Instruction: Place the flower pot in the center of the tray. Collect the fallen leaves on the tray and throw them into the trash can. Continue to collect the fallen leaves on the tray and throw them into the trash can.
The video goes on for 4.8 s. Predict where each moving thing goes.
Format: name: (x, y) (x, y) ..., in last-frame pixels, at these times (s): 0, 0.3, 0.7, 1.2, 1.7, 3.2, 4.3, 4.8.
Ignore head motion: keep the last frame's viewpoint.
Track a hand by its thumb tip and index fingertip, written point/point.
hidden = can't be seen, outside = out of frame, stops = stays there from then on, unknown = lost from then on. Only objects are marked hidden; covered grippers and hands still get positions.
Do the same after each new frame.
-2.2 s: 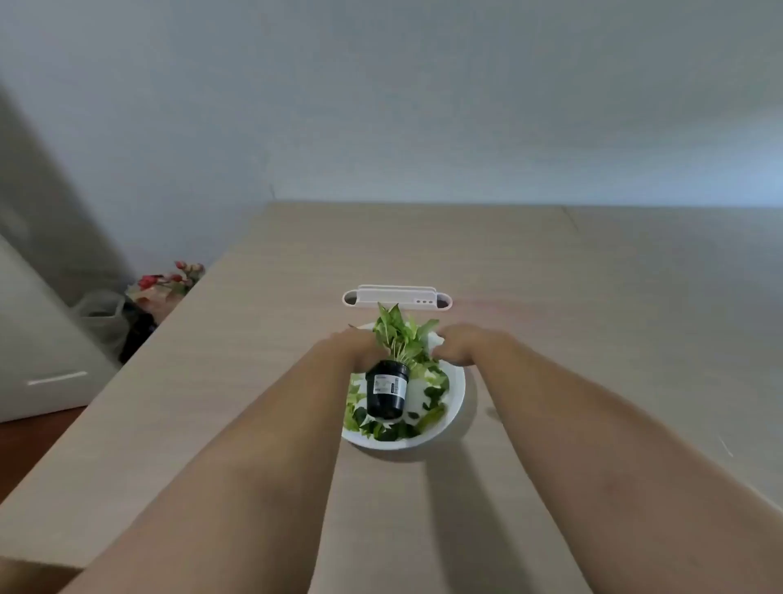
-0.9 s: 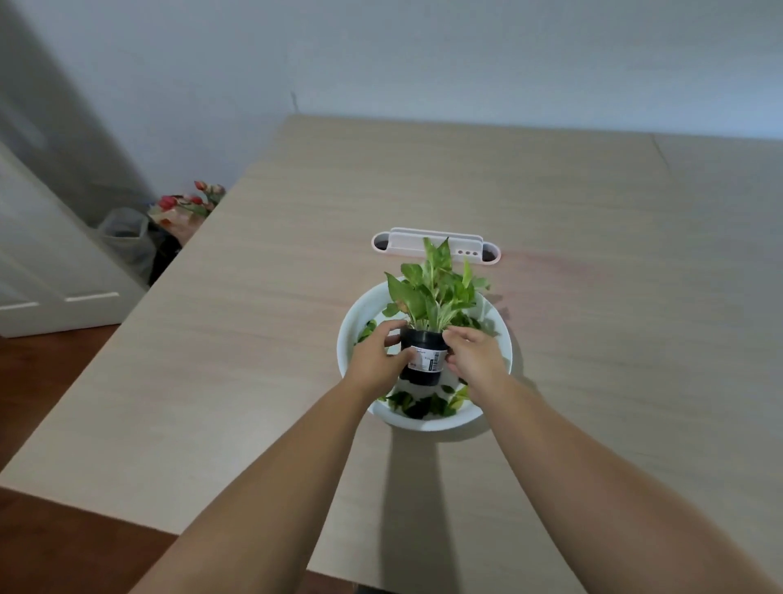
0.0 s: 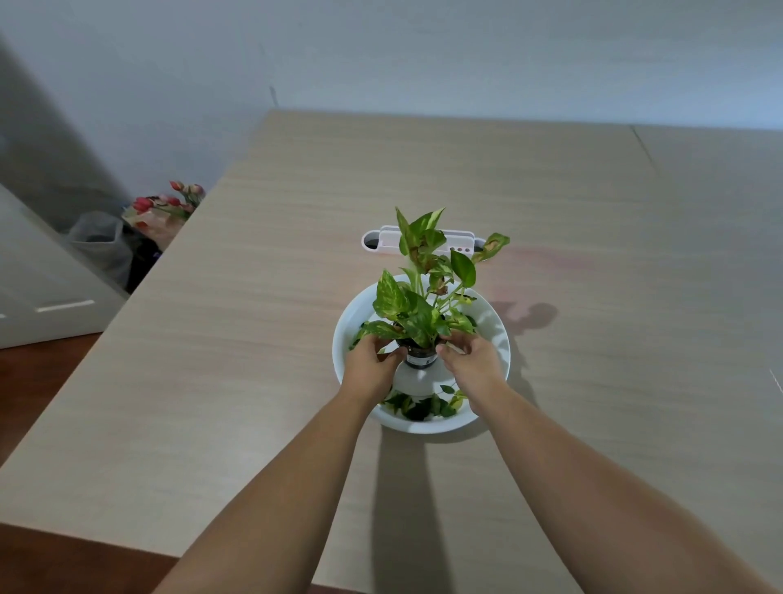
bunch of green leaf scraps: (404, 405) (404, 405) (400, 402) (401, 400) (392, 389) outside hidden hidden
bunch of green leaf scraps: (443, 405) (443, 405) (449, 402) (427, 404) (434, 402) outside hidden hidden
left hand: (402, 346)/(396, 333) (402, 348)/(392, 334) (388, 388)/(386, 352) (410, 410)/(387, 384) (383, 392)/(389, 387) outside (620, 491)/(624, 490) (408, 441)/(431, 423)
right hand: (438, 343)/(446, 335) (443, 343)/(446, 333) (462, 375)/(458, 356) (418, 404)/(443, 388) (454, 401)/(440, 400) outside (704, 524)/(689, 508) (512, 414)/(479, 383)

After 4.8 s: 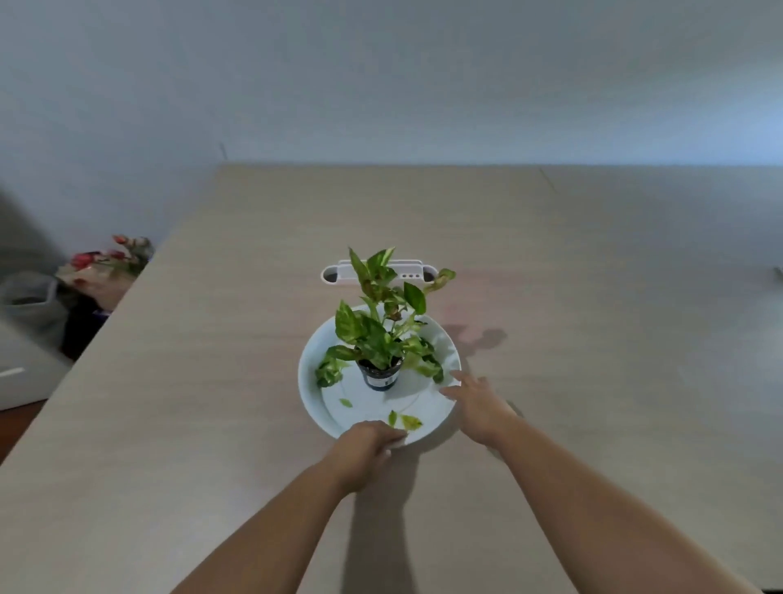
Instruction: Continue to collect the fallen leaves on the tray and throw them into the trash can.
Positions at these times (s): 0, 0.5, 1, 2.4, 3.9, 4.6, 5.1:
round white tray: (380, 376) (374, 366) (357, 377) stops
bunch of yellow-green leaf scraps: (406, 420) (406, 420) (327, 403) (335, 404) (324, 426) (348, 401) (558, 508)
bunch of dark green leaf scraps: (425, 363) (425, 363) (388, 396) (383, 409) (382, 423) (425, 406) (590, 535)
left hand: (382, 449)/(401, 430) (306, 409)/(332, 406) (311, 389)/(317, 379) (317, 376)/(313, 366) (315, 412)/(318, 400) (352, 405)/(343, 400) (555, 517)/(551, 502)
right hand: (470, 411)/(439, 389) (404, 421)/(395, 410) (400, 382)/(390, 376) (396, 391)/(385, 375) (394, 413)/(384, 411) (412, 394)/(415, 384) (588, 515)/(591, 501)

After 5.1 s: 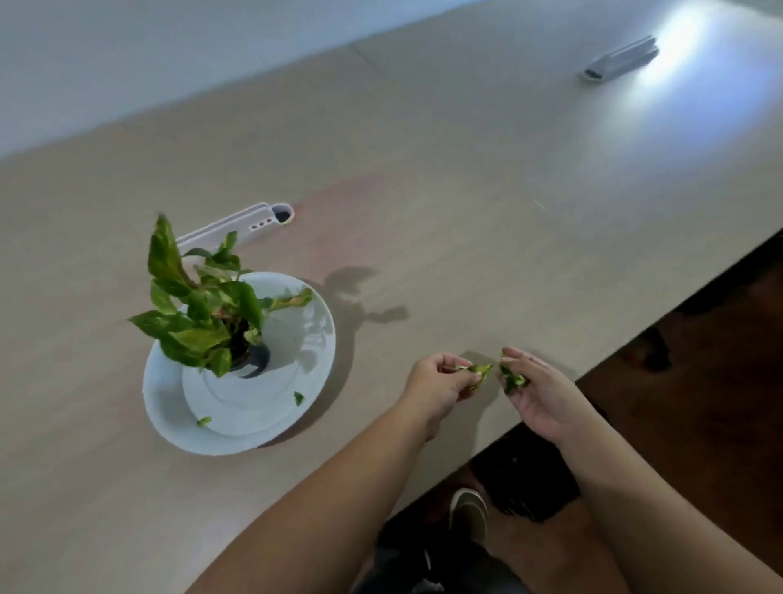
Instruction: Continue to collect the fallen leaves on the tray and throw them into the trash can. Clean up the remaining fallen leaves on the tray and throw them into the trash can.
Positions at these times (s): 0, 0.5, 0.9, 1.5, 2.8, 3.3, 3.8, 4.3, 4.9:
round white tray: (240, 363) (240, 363) (240, 363) (240, 363) (274, 355) (291, 357) (299, 344) (304, 336) (299, 342)
bunch of yellow-green leaf scraps: (478, 372) (609, 430) (624, 441) hidden hidden hidden hidden hidden hidden
bunch of dark green leaf scraps: (510, 377) (638, 445) (640, 457) hidden hidden hidden hidden hidden hidden
small clump of leaf scraps: hidden hidden hidden hidden (110, 401) (110, 401) (110, 401) (177, 408) (212, 416)
left hand: (479, 381)/(471, 371) (609, 432)/(609, 423) (616, 435)/(596, 414) (483, 382)/(489, 371) (272, 452)/(263, 448) (212, 422)/(223, 401) (248, 436)/(246, 388) (301, 425)/(285, 398) (291, 396)/(275, 369)
right hand: (503, 363)/(501, 352) (638, 434)/(630, 427) (666, 427)/(644, 430) (567, 364)/(552, 358) (333, 347)/(326, 330) (337, 367)/(338, 366) (351, 339)/(347, 339) (337, 350)/(326, 364) (341, 356)/(326, 356)

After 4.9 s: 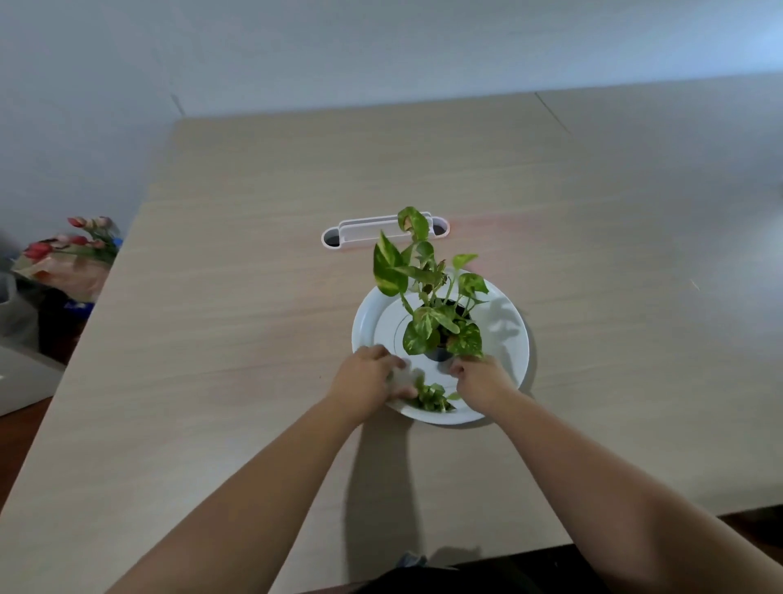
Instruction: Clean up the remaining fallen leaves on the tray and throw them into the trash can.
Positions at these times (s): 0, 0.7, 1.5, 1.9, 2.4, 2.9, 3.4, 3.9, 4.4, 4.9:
small clump of leaf scraps: (422, 394) (406, 386) (402, 380) (400, 377) (406, 401) hidden hidden hidden outside outside
small clump of leaf scraps: (440, 399) (440, 404) (432, 406) (456, 377) (456, 402) (452, 397) (510, 388) (760, 537) outside outside
left hand: (416, 396)/(404, 365) (406, 378)/(395, 356) (399, 384)/(405, 385) (405, 385)/(406, 380) (394, 389)/(401, 394) (406, 402)/(399, 396) (426, 402)/(426, 398) (668, 519)/(677, 515) outside/(748, 580) outside/(764, 580)
right hand: (467, 378)/(448, 372) (459, 398)/(422, 402) (445, 401)/(442, 402) (474, 385)/(469, 383) (458, 402)/(444, 406) (459, 405)/(447, 404) (493, 379)/(499, 377) (710, 501)/(723, 502) outside outside

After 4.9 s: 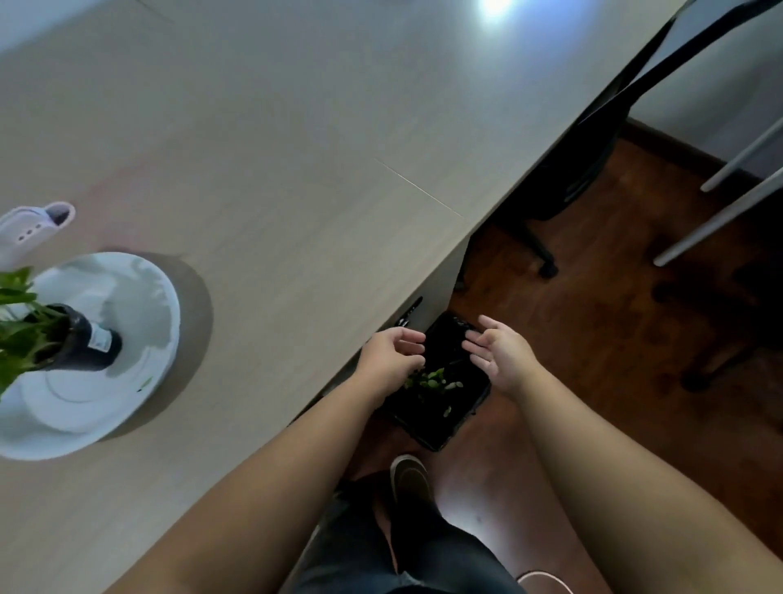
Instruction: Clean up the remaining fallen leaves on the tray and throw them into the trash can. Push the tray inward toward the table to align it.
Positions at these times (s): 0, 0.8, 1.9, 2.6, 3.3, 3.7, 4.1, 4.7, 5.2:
round white tray: (80, 355) (80, 355) (80, 355) (80, 355) (80, 355) (80, 355) (80, 355) (84, 354) (63, 337)
single small green leaf: (142, 387) (142, 387) (124, 348) (398, 336) hidden hidden hidden hidden hidden
left hand: (422, 362)/(425, 343) (85, 416)/(101, 406) (123, 390)/(128, 394) (337, 365)/(333, 366) (432, 360)/(438, 352) (399, 345)/(405, 339) (223, 342)/(240, 359) (36, 463)/(41, 466) outside
right hand: (480, 347)/(479, 323) (131, 371)/(130, 367) (151, 349)/(154, 357) (394, 344)/(399, 347) (475, 351)/(471, 350) (454, 327)/(443, 328) (301, 315)/(291, 323) (173, 353)/(176, 361) (139, 331)/(144, 329)

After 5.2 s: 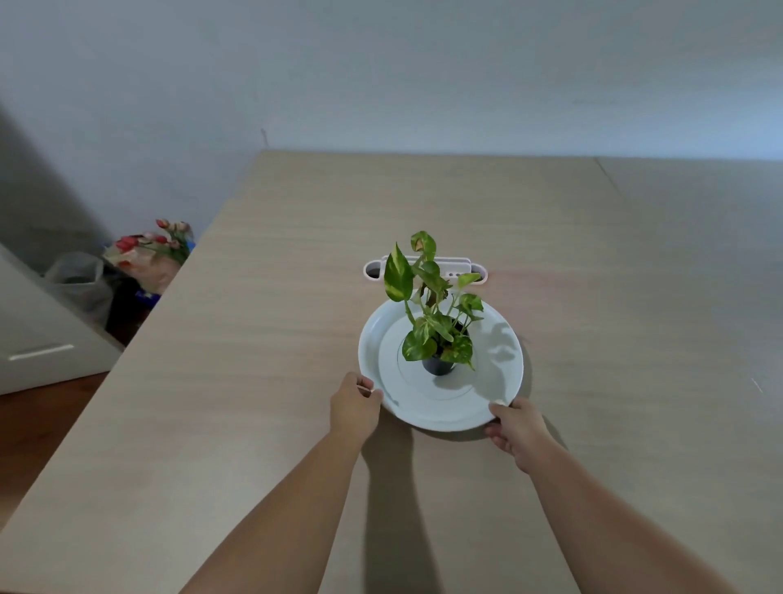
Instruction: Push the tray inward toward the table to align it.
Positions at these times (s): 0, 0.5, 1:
round white tray: (440, 363) (434, 334) (433, 326)
left hand: (375, 391)/(370, 391) (373, 358)/(369, 360) (373, 347)/(373, 351)
right hand: (491, 406)/(492, 406) (483, 370)/(483, 372) (481, 355)/(498, 364)

